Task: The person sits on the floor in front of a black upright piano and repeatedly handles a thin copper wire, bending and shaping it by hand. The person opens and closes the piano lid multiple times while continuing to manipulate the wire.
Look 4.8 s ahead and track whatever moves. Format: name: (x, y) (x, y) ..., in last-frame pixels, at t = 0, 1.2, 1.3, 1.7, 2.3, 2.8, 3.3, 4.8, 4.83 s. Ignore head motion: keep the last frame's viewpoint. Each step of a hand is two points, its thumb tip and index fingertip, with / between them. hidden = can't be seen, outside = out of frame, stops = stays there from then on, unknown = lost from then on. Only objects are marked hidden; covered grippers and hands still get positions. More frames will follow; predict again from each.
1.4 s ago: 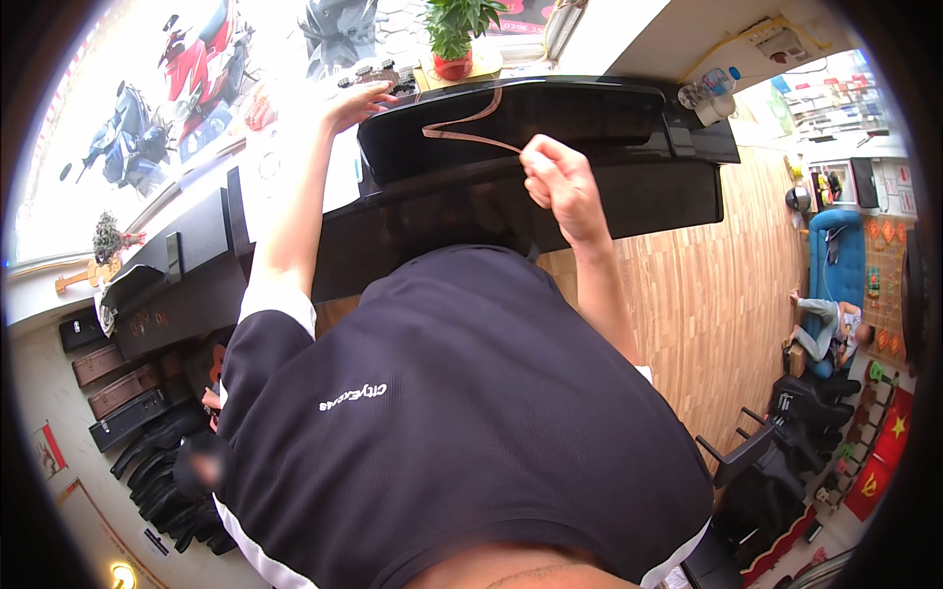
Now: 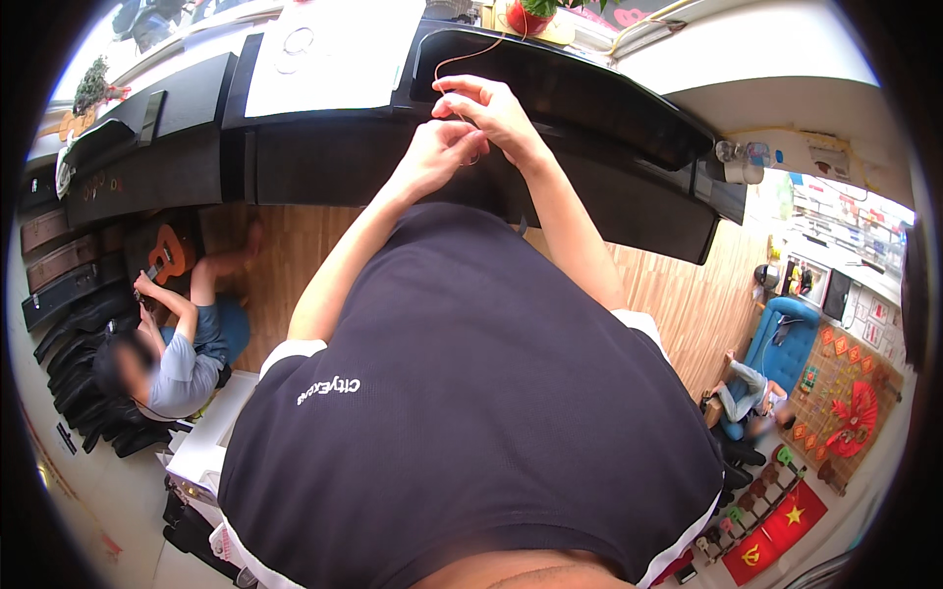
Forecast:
thin copper wire: (439, 68) (492, 85) (493, 85) (542, 65) (506, 57) (509, 84) (496, 82) (510, 69) (510, 70)
left hand: (480, 133)/(482, 149) (471, 155)/(474, 147) (472, 162)/(478, 145) (490, 168)/(502, 140) (496, 144)/(500, 139) (490, 125)/(493, 119) (486, 122)/(490, 121) (460, 123)/(458, 96) (456, 122)/(453, 94)
right hand: (451, 97)/(439, 91) (489, 71)/(492, 75) (492, 74)/(493, 77) (501, 82)/(500, 89) (495, 77)/(491, 85) (510, 46)/(502, 52) (504, 49)/(503, 57) (486, 103)/(488, 100) (487, 102)/(489, 99)

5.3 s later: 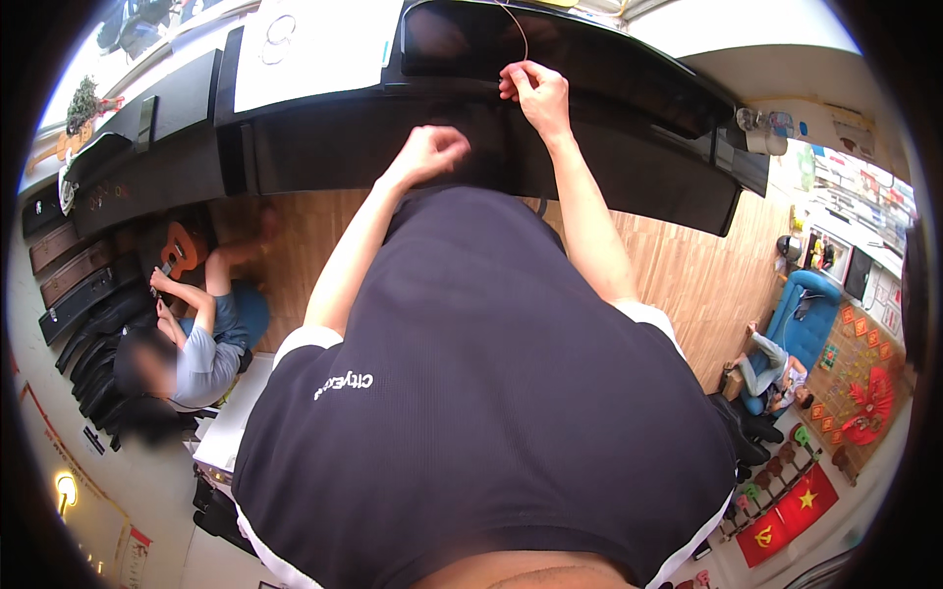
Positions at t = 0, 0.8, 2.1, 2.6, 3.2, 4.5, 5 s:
thin copper wire: (522, 32) (597, 90) (549, 50) (553, 45) (424, 58) (420, 99) (369, 72)
left hand: (463, 147)/(466, 150) (463, 266)/(459, 270) (463, 243)/(460, 247) (465, 231)/(465, 232) (468, 234)/(470, 236) (418, 55)/(417, 52) outside
right hand: (510, 67)/(502, 72) (515, 128)/(507, 133) (495, 96)/(499, 94) (499, 101)/(497, 100) (470, 117)/(470, 114) (474, 112)/(473, 110) (459, 123)/(464, 122)

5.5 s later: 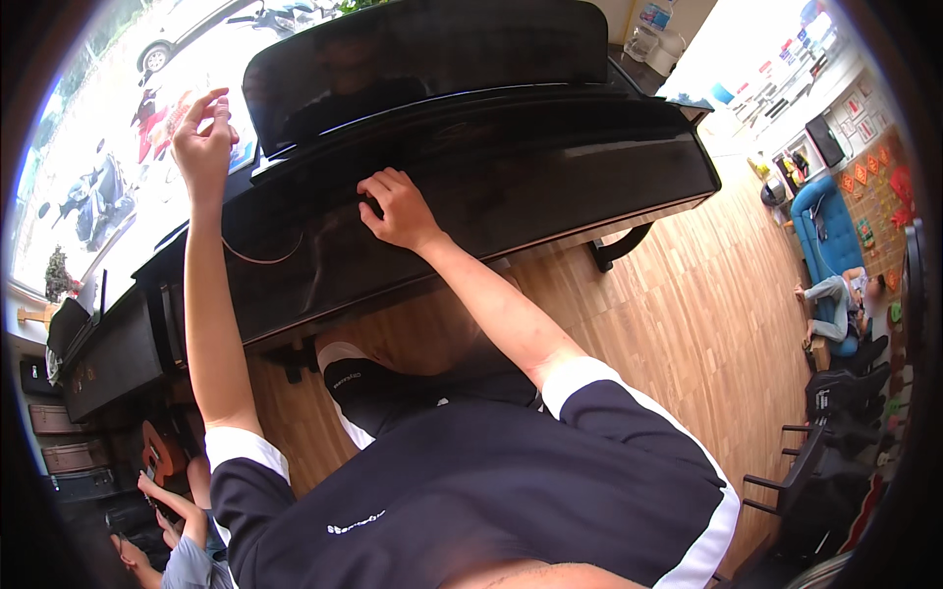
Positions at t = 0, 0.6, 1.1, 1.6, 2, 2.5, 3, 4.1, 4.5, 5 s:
thin copper wire: (230, 246) (446, 145) (505, 194) (495, 231) (477, 216) (445, 191) (472, 146) (558, 132) (606, 121) (637, 114)
black piano music stand: (420, 62) (420, 62) (420, 62) (438, 75) (379, 84) (381, 47) (401, 51) (414, 72) (439, 26) (471, 59)
left hand: (222, 103)/(227, 90) (407, 232)/(433, 220) (410, 91)/(409, 68) (312, 53)/(293, 31) (298, 79)/(296, 45) (221, 101)/(269, 127) (249, 112)/(297, 138) (304, 154)/(309, 155) (281, 107)/(281, 131) (302, 130)/(291, 127)
right hand: (369, 203)/(368, 192) (384, 217)/(377, 221) (510, 232)/(484, 241) (598, 188)/(565, 173) (590, 37)/(590, 19) (582, 37)/(579, 47) (570, 45)/(559, 54) (571, 38)/(560, 57) (619, 29)/(612, 43) (573, 74)/(585, 90)

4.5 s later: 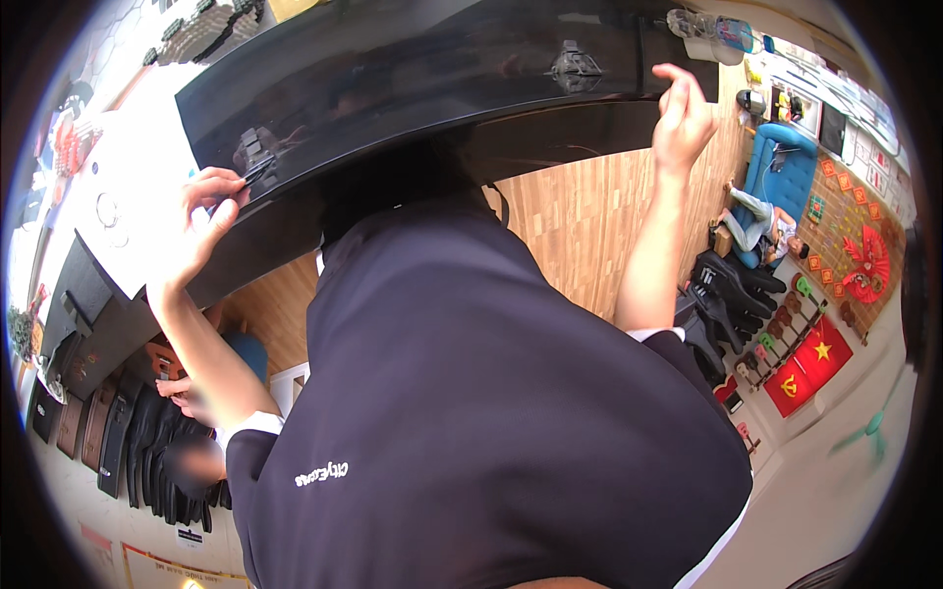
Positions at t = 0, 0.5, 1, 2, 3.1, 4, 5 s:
thin copper wire: (566, 172) (623, 125) (637, 142) (652, 80) (593, 157) (375, 210) (286, 136)
black piano music stand: (435, 118) (456, 98) (452, 96) (449, 47) (427, 39) (378, 34) (378, 34)
left hand: (241, 198)/(240, 188) (267, 188)/(247, 178) (236, 197)/(264, 157) (242, 57)/(219, 67) (265, 54)/(233, 37) (384, 195)/(386, 175) outside
right hand: (668, 74)/(649, 67) (584, 37)/(587, 57) (603, 38)/(598, 66) (766, 121)/(726, 125) (689, 174)/(688, 188) (452, 223)/(456, 240) (376, 188)/(373, 198)

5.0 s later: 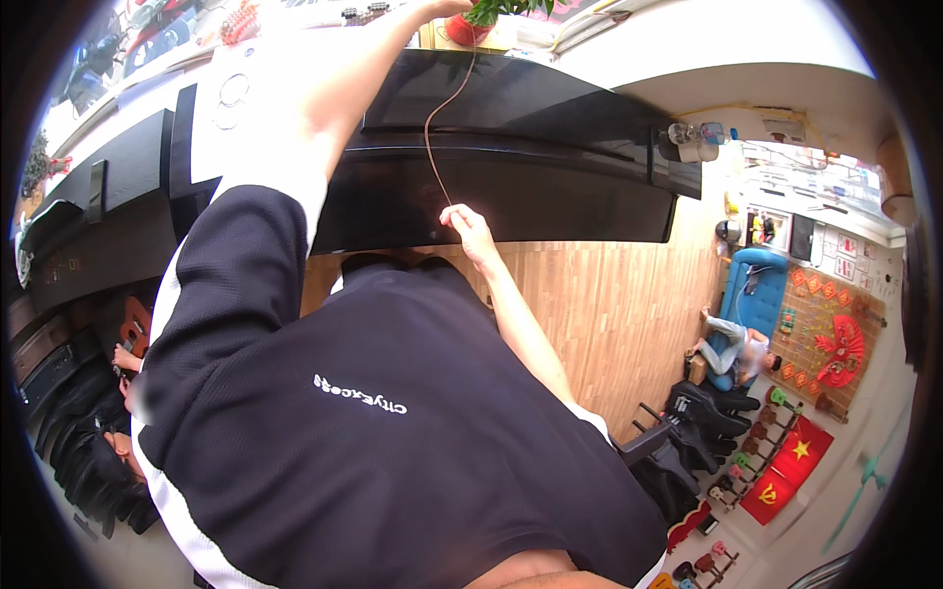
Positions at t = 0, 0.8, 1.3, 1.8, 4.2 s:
thin copper wire: (429, 121) (448, 103) stops
left hand: (440, 20)/(445, 14) (346, 251)/(351, 248) (342, 209)/(327, 189) (339, 216)/(316, 194) (350, 486)/(358, 452)
right hand: (450, 212)/(443, 221) (452, 183)/(457, 165) (475, 196)/(488, 163) (482, 212)/(498, 184) (597, 484)/(593, 493)

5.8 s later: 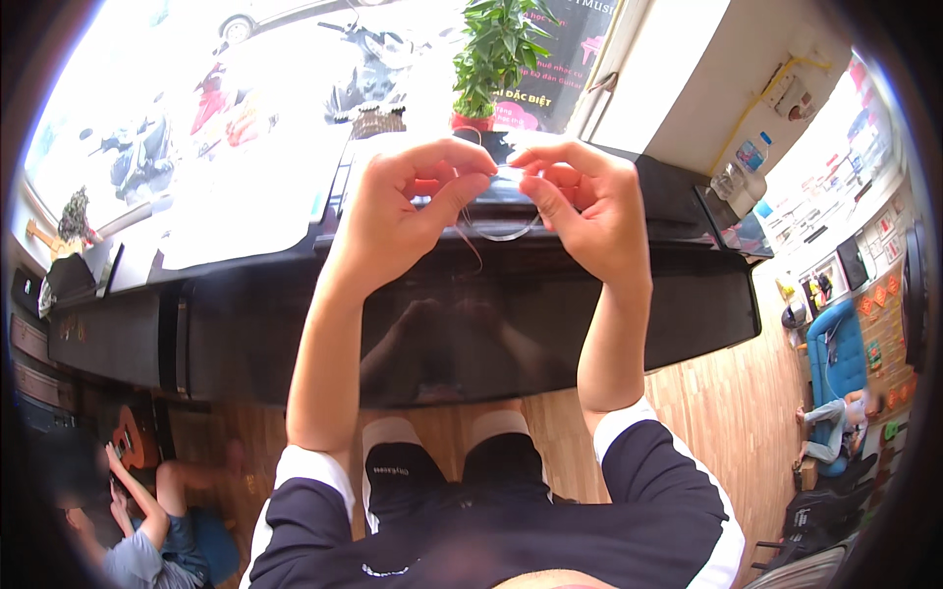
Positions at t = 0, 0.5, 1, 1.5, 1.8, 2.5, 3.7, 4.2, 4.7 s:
thin silver wire: (501, 239) (493, 202) (492, 189) (491, 190) (492, 206) (496, 173) (495, 197) (493, 160) (492, 180)
left hand: (475, 183)/(483, 171) (484, 140)/(489, 119) (471, 118)/(471, 112) (477, 157)/(479, 153) (476, 152)/(489, 148) (465, 136)/(474, 133) (472, 146)/(481, 137) (445, 134)/(449, 127) (468, 129)/(482, 110)
right hand: (522, 188)/(516, 166) (517, 139)/(506, 134) (526, 135)/(511, 134) (515, 136)/(503, 135) (513, 139)/(503, 138) (535, 120)/(524, 121) (520, 130)/(514, 132) (540, 111)/(531, 111) (517, 124)/(509, 126)

